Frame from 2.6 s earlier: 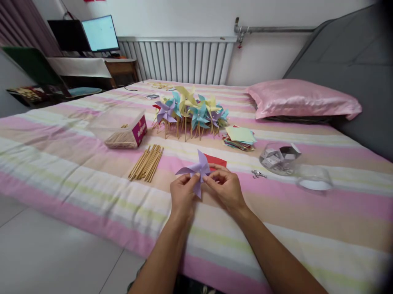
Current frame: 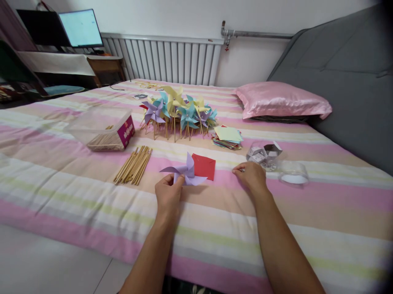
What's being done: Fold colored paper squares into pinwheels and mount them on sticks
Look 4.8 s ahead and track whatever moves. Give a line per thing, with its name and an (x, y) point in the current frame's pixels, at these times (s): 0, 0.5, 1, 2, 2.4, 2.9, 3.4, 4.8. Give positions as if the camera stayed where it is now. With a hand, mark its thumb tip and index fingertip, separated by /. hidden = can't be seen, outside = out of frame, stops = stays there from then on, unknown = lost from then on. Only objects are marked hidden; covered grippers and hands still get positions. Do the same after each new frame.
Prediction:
purple paper pinwheel: (184, 172) (184, 173) (184, 172) (184, 173) (186, 172) (192, 172) stops
small metal pin: (233, 170) (228, 170) (226, 170) (227, 171) (217, 165) (193, 178) hidden hidden
left hand: (184, 175)/(184, 178) (184, 175)/(184, 178) (184, 175)/(184, 179) (185, 175)/(185, 179) (186, 175)/(186, 179) (192, 176)/(192, 180) stops
right hand: (236, 170)/(234, 171) (234, 169)/(228, 168) (230, 171)/(226, 171) (230, 171)/(227, 173) (219, 166)/(216, 168) (195, 177)/(194, 178) (194, 180)/(193, 179) (195, 177)/(196, 179)

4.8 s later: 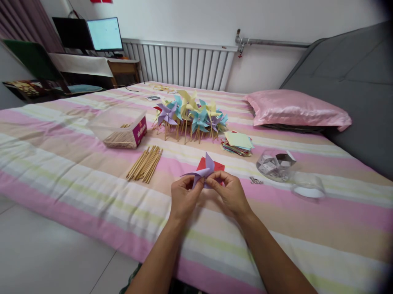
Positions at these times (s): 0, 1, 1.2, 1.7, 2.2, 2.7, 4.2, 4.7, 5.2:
purple paper pinwheel: (203, 173) (208, 175) (208, 175) (207, 176) (209, 175) (204, 179) (210, 184) (210, 183) (222, 182)
thin wooden stick: hidden hidden hidden hidden hidden hidden (154, 167) (156, 168) (187, 165)
left hand: (205, 179)/(206, 182) (206, 181)/(207, 184) (205, 181)/(207, 184) (205, 181)/(207, 182) (208, 182)/(210, 186) (205, 184)/(204, 189) (149, 177)/(150, 177) (146, 177)/(148, 177) (173, 172)/(175, 172)
right hand: (207, 179)/(208, 182) (208, 180)/(205, 176) (208, 179)/(206, 177) (207, 179)/(204, 177) (207, 179)/(206, 178) (212, 180)/(208, 179) (208, 185)/(207, 181) (209, 185)/(208, 182) (218, 186)/(217, 183)

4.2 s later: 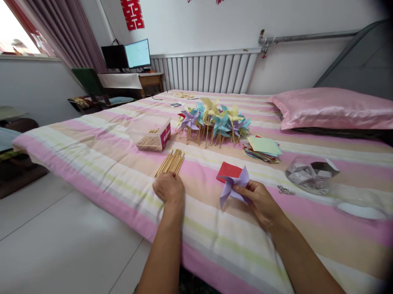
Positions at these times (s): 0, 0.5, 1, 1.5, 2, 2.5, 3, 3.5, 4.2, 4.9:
purple paper pinwheel: (235, 186) (234, 186) (248, 185) (248, 184) (246, 184) stops
thin wooden stick: (179, 167) (181, 167) (211, 166) (229, 173) stops
left hand: (175, 176)/(176, 176) (173, 175)/(174, 176) (198, 172)/(200, 173) (206, 175)/(210, 177) (209, 176)/(211, 180) stops
right hand: (233, 187)/(230, 184) (234, 187)/(232, 184) (244, 189)/(243, 186) (251, 181)/(251, 180) (251, 182)/(249, 180) (249, 182)/(250, 180) stops

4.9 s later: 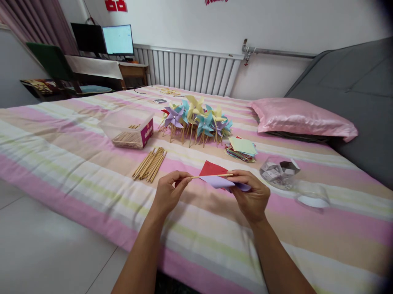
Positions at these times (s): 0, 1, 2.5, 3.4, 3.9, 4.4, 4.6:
purple paper pinwheel: (224, 182) (226, 180) (224, 162) (207, 157) (203, 163) (205, 162) (201, 163)
thin wooden stick: (211, 176) (210, 177) (213, 178) (201, 175) (198, 185) stops
left hand: (191, 178)/(192, 179) (190, 178)/(192, 179) (212, 188)/(210, 191) (204, 187)/(202, 186) (200, 199)/(199, 198) stops
right hand: (226, 182)/(228, 179) (228, 180)/(232, 174) (247, 169)/(241, 171) (242, 197)/(232, 195) (240, 220)/(237, 228) (241, 217)/(238, 224) (239, 218)/(237, 225)

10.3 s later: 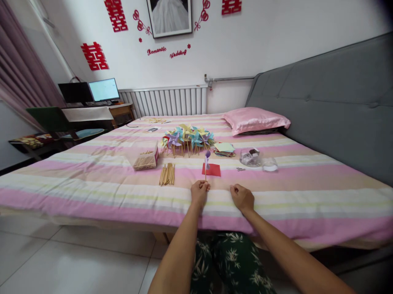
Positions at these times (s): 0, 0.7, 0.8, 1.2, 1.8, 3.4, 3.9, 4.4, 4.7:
purple paper pinwheel: (208, 159) (208, 161) (208, 161) (209, 162) (213, 165) (184, 146) (172, 138) (176, 139) (176, 139)
thin wooden stick: (206, 173) (208, 174) (208, 174) (209, 176) (209, 178) (186, 160) (174, 150) (179, 151) (179, 151)
left hand: (208, 182)/(208, 184) (210, 184)/(208, 185) (210, 184)/(208, 185) (211, 186)/(208, 185) (212, 185)/(208, 185) (190, 167)/(188, 169) (175, 153)/(172, 153) (179, 154)/(176, 154) (181, 155)/(178, 155)

